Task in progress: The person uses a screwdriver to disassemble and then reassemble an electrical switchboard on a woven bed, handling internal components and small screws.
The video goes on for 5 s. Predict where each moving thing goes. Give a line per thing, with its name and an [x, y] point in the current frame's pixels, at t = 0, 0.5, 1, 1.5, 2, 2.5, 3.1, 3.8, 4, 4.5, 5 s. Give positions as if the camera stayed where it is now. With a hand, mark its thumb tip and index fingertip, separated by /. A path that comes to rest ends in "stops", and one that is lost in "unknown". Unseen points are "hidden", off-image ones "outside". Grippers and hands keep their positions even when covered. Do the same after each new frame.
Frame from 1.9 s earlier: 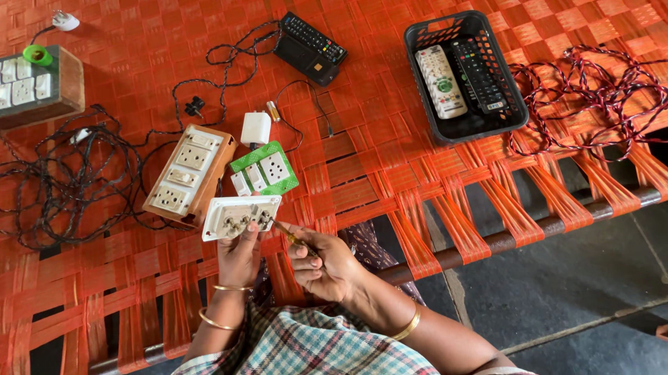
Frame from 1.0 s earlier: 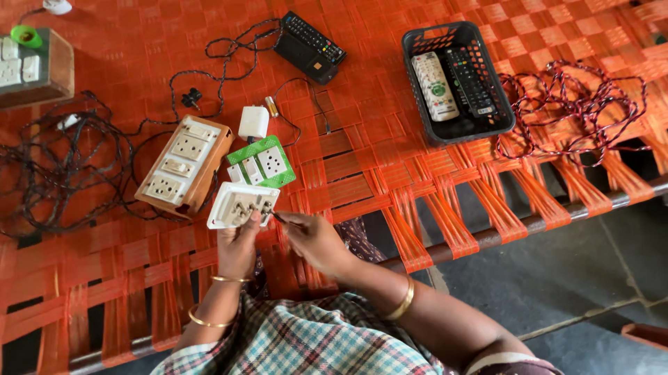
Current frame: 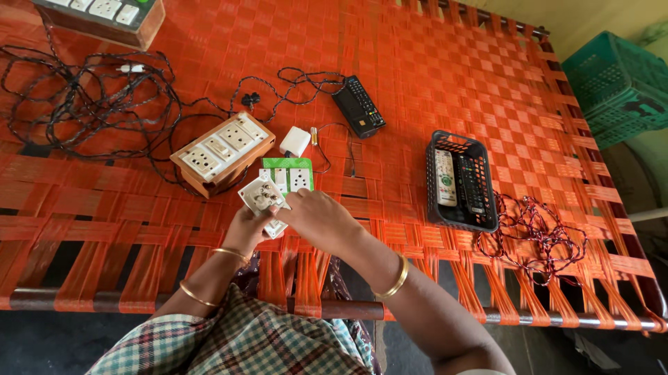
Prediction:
white socket faceplate: [264, 203] [262, 203] [258, 203] [253, 203] [254, 204] [255, 203] [262, 198] [356, 230] [288, 188] [232, 184] [236, 176]
small switch module: [273, 221] [272, 222] [272, 218] [273, 217] [274, 216] [275, 213] [276, 209] [279, 201] [280, 199] [249, 201] [256, 200]
left hand: [274, 208]/[275, 212] [274, 208]/[277, 211] [273, 204]/[276, 207] [274, 204]/[277, 204] [273, 203]/[278, 204] [273, 202]/[278, 204] [271, 202]/[273, 198] [310, 231]/[323, 206] [285, 207]/[284, 203] [238, 195]/[235, 188] [249, 197]/[245, 188]
right hand: [296, 219]/[278, 210] [301, 222]/[304, 225] [298, 219]/[300, 221] [297, 215]/[298, 218] [300, 214]/[293, 208] [299, 214]/[298, 207] [346, 192]/[347, 177] [326, 212]/[306, 203] [316, 216]/[302, 204] [295, 192]/[269, 161] [301, 174]/[317, 141]

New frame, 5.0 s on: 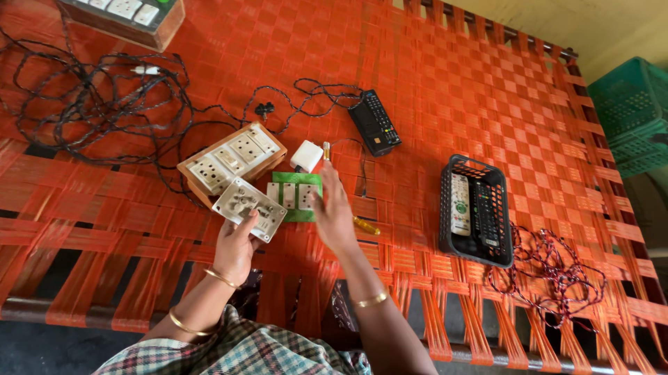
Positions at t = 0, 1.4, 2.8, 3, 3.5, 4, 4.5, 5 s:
white socket faceplate: [249, 209] [312, 224] [324, 247] stops
small switch module: [263, 217] hidden [295, 247] [301, 252] [302, 278] hidden hidden hidden
left hand: [257, 214]/[253, 203] [295, 243]/[302, 220] [293, 257]/[291, 233] [298, 260]/[300, 234] [303, 292]/[306, 272] [187, 288]/[180, 276] [168, 296]/[163, 288] [168, 294]/[164, 289]
right hand: [312, 194]/[331, 161] [300, 252]/[308, 228] [295, 273]/[307, 232] [301, 276]/[307, 237] [304, 307]/[316, 267] [259, 334]/[254, 306] [268, 322]/[264, 303] [268, 319]/[264, 306]

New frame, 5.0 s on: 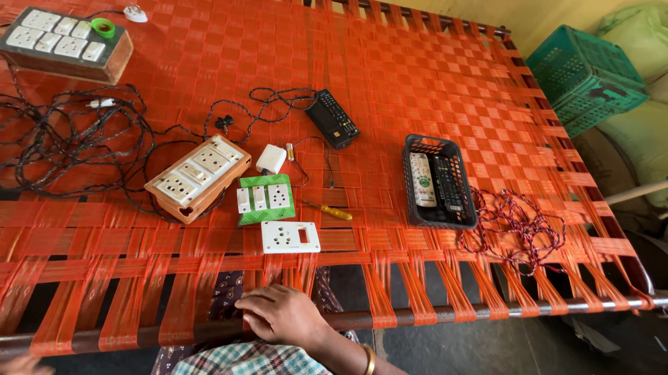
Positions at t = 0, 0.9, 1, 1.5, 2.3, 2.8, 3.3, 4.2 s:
white socket faceplate: [290, 237] [290, 237] [290, 237] [285, 227] [205, 189] [205, 190] [211, 190] [217, 192]
yellow-handled screwdriver: [328, 209] [328, 209] [328, 209] [315, 190] [292, 192] stops
left hand: [146, 311]/[142, 307] [254, 197]/[254, 188] [258, 199]/[257, 192] [285, 259]/[280, 216] [191, 205]/[211, 191] [192, 204]/[220, 196] [196, 204]/[219, 192] [201, 205]/[224, 195]
right hand: [247, 316]/[242, 305] [320, 221]/[320, 207] [318, 220]/[318, 205] [328, 207]/[328, 197] [278, 224]/[275, 220] [261, 230]/[267, 227] [279, 193]/[272, 192] [265, 190]/[270, 187]

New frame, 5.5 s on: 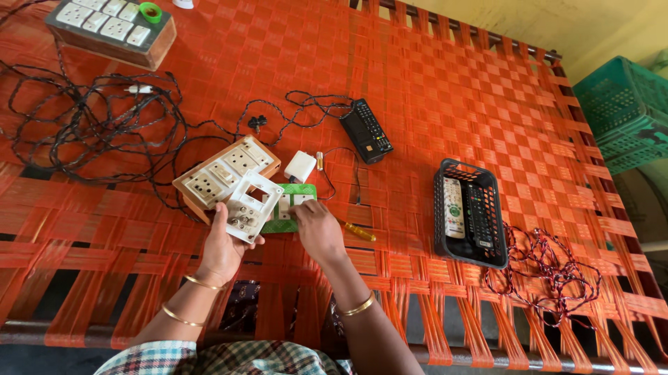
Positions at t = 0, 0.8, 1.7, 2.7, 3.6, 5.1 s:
white socket faceplate: [250, 206] [255, 206] [255, 204] [259, 201] [263, 207] [305, 217]
yellow-handled screwdriver: [353, 227] [353, 227] [353, 227] [364, 308] [362, 311] [348, 162]
left hand: [218, 202]/[251, 199] [222, 202]/[255, 200] [224, 200]/[254, 199] [231, 198]/[259, 199] [239, 208]/[261, 208] [309, 226]/[309, 207]
right hand: [300, 219]/[293, 211] [305, 210]/[304, 197] [338, 211]/[345, 203] [351, 263]/[355, 256] [347, 272]/[352, 263] [344, 198]/[325, 190]

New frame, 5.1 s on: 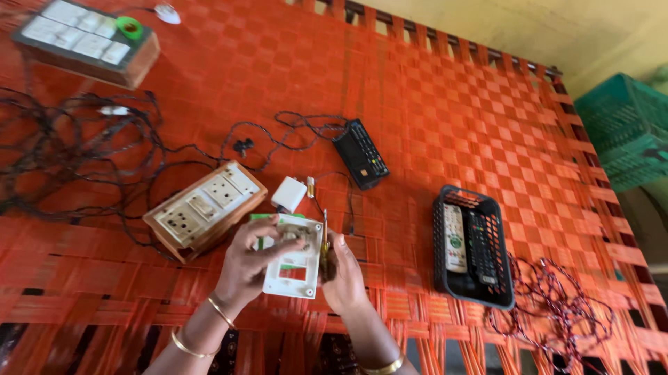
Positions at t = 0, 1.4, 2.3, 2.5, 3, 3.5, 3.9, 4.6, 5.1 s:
white socket faceplate: [293, 256] [291, 249] [277, 232] [275, 229] [274, 228] [279, 231] [272, 226] [277, 233] [305, 272]
yellow-handled screwdriver: [325, 245] [323, 248] [324, 232] [318, 245] [310, 245] [318, 241] [318, 256] [374, 220] [381, 227]
left hand: [298, 267]/[297, 248] [279, 240]/[289, 227] [274, 236]/[278, 220] [273, 233]/[277, 218] [274, 234]/[278, 219] [277, 237]/[280, 222] [272, 231]/[275, 222] [274, 238]/[277, 219] [298, 276]/[309, 261]
right hand: [337, 235]/[316, 225] [300, 261]/[305, 239] [326, 249]/[327, 219] [320, 253]/[322, 234] [317, 258]/[316, 241] [320, 253]/[319, 237] [322, 258]/[318, 244] [360, 238]/[377, 210] [397, 226]/[378, 236]

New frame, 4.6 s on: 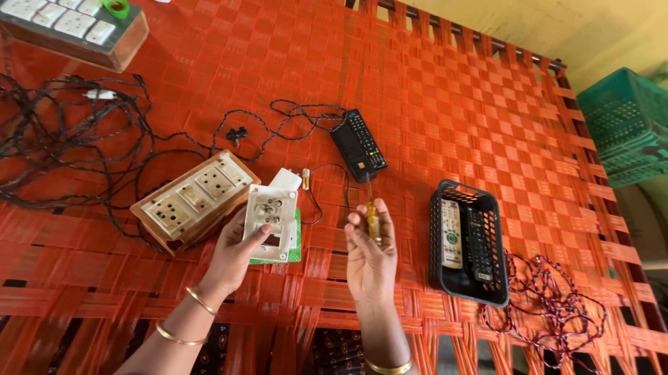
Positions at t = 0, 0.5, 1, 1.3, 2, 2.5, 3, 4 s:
white socket faceplate: [270, 222] [299, 263] [298, 267] [297, 252] [287, 242] [290, 241] [285, 242] [323, 234]
yellow-handled screwdriver: [372, 211] [379, 219] [354, 231] [371, 229] [336, 238] [333, 235] [379, 208] [369, 217]
left hand: [268, 228]/[270, 208] [292, 267]/[304, 251] [292, 272]/[306, 260] [292, 262]/[300, 239] [289, 255]/[294, 229] [287, 253]/[288, 237] [279, 246]/[286, 225] [239, 212]/[229, 181]
right hand: [357, 230]/[375, 201] [395, 217]/[376, 228] [366, 226]/[351, 227] [371, 228]/[368, 224] [346, 244]/[347, 238] [366, 229]/[363, 235] [393, 216]/[382, 213] [359, 224]/[356, 223]

